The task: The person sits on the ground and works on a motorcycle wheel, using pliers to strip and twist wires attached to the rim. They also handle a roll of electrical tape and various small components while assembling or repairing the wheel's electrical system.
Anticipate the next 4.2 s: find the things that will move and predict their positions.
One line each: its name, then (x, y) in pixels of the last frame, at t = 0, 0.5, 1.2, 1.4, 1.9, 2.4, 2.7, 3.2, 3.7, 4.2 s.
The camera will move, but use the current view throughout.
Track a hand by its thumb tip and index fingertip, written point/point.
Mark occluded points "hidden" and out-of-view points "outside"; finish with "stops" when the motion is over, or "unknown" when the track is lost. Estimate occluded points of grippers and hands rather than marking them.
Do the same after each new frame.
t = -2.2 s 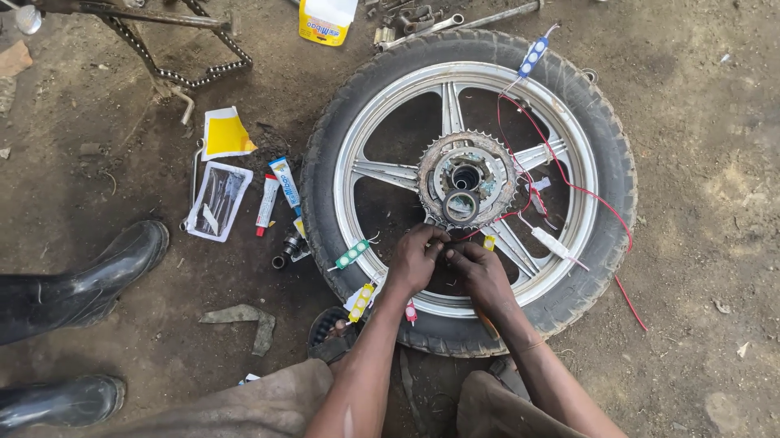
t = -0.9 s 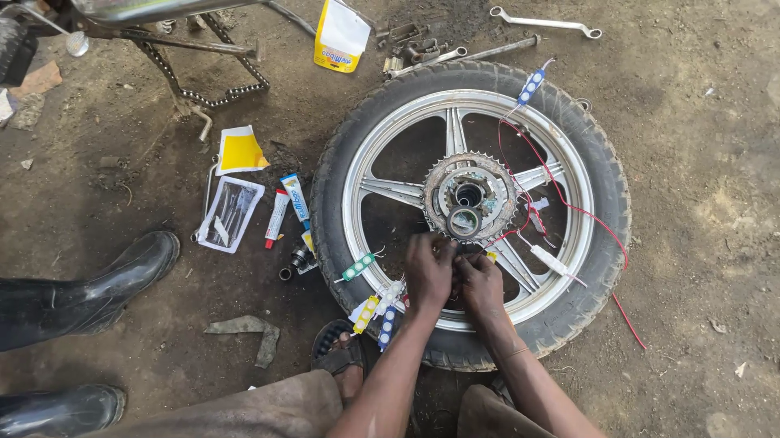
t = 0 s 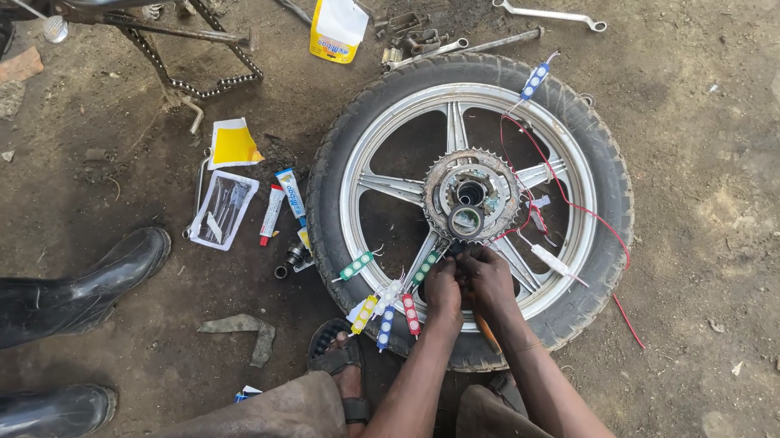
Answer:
thin red wire: (494, 241) (494, 242) hidden hidden hidden (509, 233) (508, 232) (503, 234) (495, 240) (494, 238)

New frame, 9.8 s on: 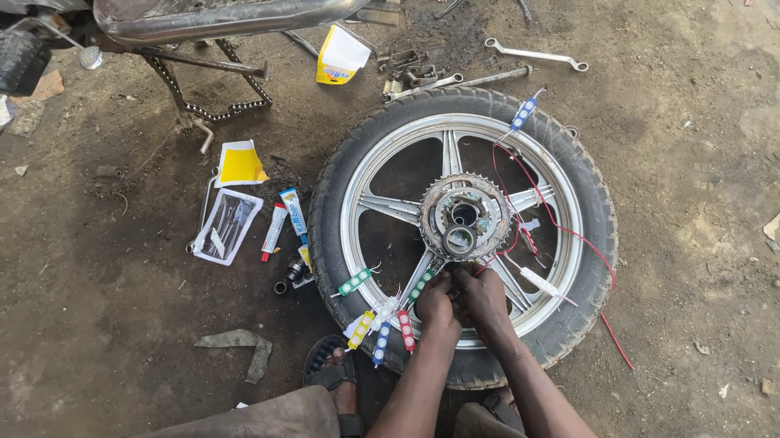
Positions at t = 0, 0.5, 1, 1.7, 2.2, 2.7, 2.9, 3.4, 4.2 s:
thin red wire: (489, 260) (492, 258) (493, 258) (486, 262) (486, 263) (486, 263) (485, 264) (489, 267) (468, 275)
right hand: (453, 276)/(450, 283) (455, 278)/(456, 286) (456, 278)/(458, 286) (452, 283)/(454, 283) (451, 291)/(448, 289) (450, 288)/(448, 286) (450, 291)/(447, 290) (448, 286)/(446, 285) (482, 267)/(483, 270)

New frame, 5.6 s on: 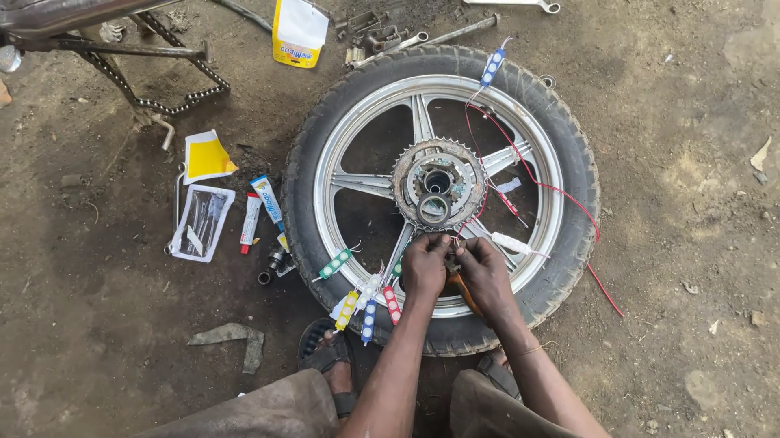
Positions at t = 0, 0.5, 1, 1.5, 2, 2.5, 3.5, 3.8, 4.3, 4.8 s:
black electrical tape roll: (433, 209) (433, 209) (433, 209) (433, 209) (450, 221) (470, 242) (461, 247) (458, 246) (450, 259) (422, 251)
thin red wire: (464, 231) (461, 232) (462, 230) (463, 230) (447, 244) hidden hidden hidden (464, 233) (464, 233)
left hand: (449, 239)/(452, 241) (445, 239)/(447, 242) (448, 241)/(449, 245) (450, 245)/(455, 249) (451, 247)/(454, 249) (468, 248)/(452, 237) (467, 263)/(465, 252) (466, 266)/(464, 255) (440, 259)/(440, 255) (428, 250)/(425, 238)
right hand: (458, 248)/(455, 251) (460, 248)/(456, 250) (462, 251)/(457, 257) (462, 243)/(462, 244) (456, 239)/(454, 229) (475, 256)/(471, 254) (485, 248)/(479, 246) (481, 255)/(479, 251) (480, 258)/(476, 256) (465, 287)/(456, 255)

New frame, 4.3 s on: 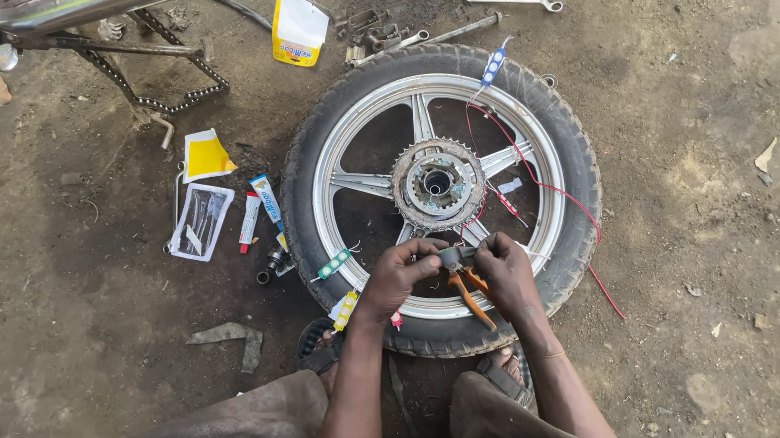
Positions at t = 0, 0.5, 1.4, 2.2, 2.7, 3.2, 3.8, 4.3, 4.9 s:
black electrical tape roll: (450, 258) (422, 249) (427, 256) (426, 264) (434, 259) (402, 258) stops
left hand: (440, 258)/(439, 254) (428, 248)/(425, 236) (428, 252)/(422, 244) (430, 265)/(431, 279) (416, 260)/(425, 257) (391, 253)/(386, 248) (482, 270)/(478, 253) (476, 285)/(472, 281) (462, 273)/(456, 253)
right hand: (480, 256)/(476, 254) (465, 286)/(456, 253) (440, 277)/(446, 269) (428, 277)/(425, 283) (437, 287)/(433, 287) (440, 285)/(430, 288) (504, 248)/(484, 260) (508, 254)/(484, 256) (470, 266)/(474, 265)

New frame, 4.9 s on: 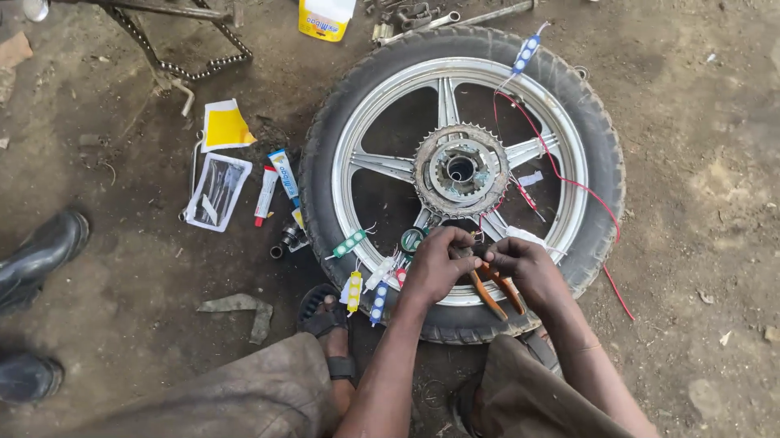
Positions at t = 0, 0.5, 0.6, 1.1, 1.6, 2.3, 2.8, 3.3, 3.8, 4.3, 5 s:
left hand: (477, 263)/(471, 242) (469, 239)/(473, 235) (469, 240)/(473, 235) (466, 242)/(468, 240) (468, 242)/(471, 241) (471, 243)/(473, 240) (466, 239)/(467, 241) (477, 251)/(484, 240) stops
right hand: (484, 256)/(487, 256) (470, 243)/(470, 241) (471, 245)/(471, 242) (471, 248)/(469, 244) (474, 242)/(473, 247) (477, 248)/(476, 246) (477, 251)/(473, 245) (484, 243)/(479, 243) (482, 234)/(477, 241) (470, 242)/(478, 243) (481, 246)/(483, 248)

